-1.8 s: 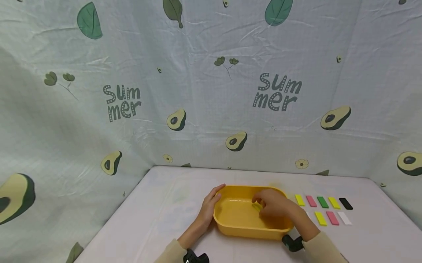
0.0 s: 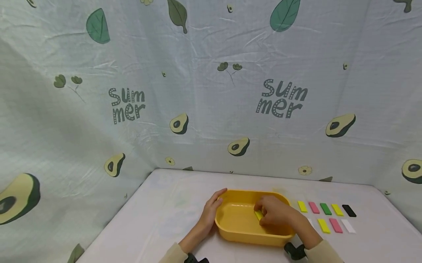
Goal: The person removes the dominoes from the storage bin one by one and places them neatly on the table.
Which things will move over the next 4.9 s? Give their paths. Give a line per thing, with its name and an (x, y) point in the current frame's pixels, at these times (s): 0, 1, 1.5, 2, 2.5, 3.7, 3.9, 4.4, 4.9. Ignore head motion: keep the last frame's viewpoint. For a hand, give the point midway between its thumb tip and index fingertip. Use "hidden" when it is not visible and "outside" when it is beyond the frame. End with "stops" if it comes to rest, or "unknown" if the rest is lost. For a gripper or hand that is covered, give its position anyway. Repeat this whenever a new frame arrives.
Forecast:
yellow domino: (259, 215) (266, 207) (270, 204) (287, 203) (306, 206) (345, 210) (351, 213) (359, 222) (360, 227)
right hand: (254, 218) (260, 210) (264, 206) (281, 205) (299, 208) (338, 210) (344, 212) (352, 222) (352, 226)

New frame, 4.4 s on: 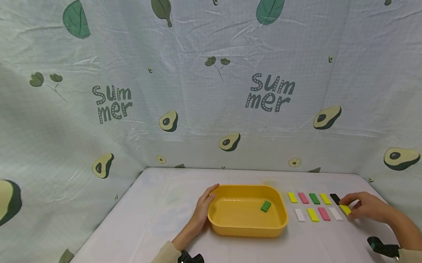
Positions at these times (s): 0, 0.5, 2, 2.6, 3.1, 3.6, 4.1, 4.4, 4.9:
yellow domino: (345, 210) (347, 214) (351, 219) stops
green domino: (266, 206) (266, 206) (266, 206) (266, 206) (266, 206) (266, 206) (258, 210) (254, 213) (252, 213)
right hand: (339, 210) (340, 214) (341, 212) (311, 194) (258, 195) (252, 205) (251, 212) (248, 214) (248, 214)

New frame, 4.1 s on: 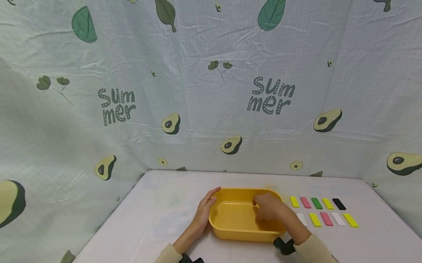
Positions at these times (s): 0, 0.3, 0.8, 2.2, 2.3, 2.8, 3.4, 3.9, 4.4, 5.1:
green domino: (259, 212) (255, 214) (254, 213) (252, 212) (252, 212) (253, 207) (258, 205) (269, 202) (287, 206) (307, 227)
right hand: (252, 212) (249, 214) (250, 215) (247, 214) (247, 213) (249, 210) (253, 208) (263, 204) (281, 208) (302, 228)

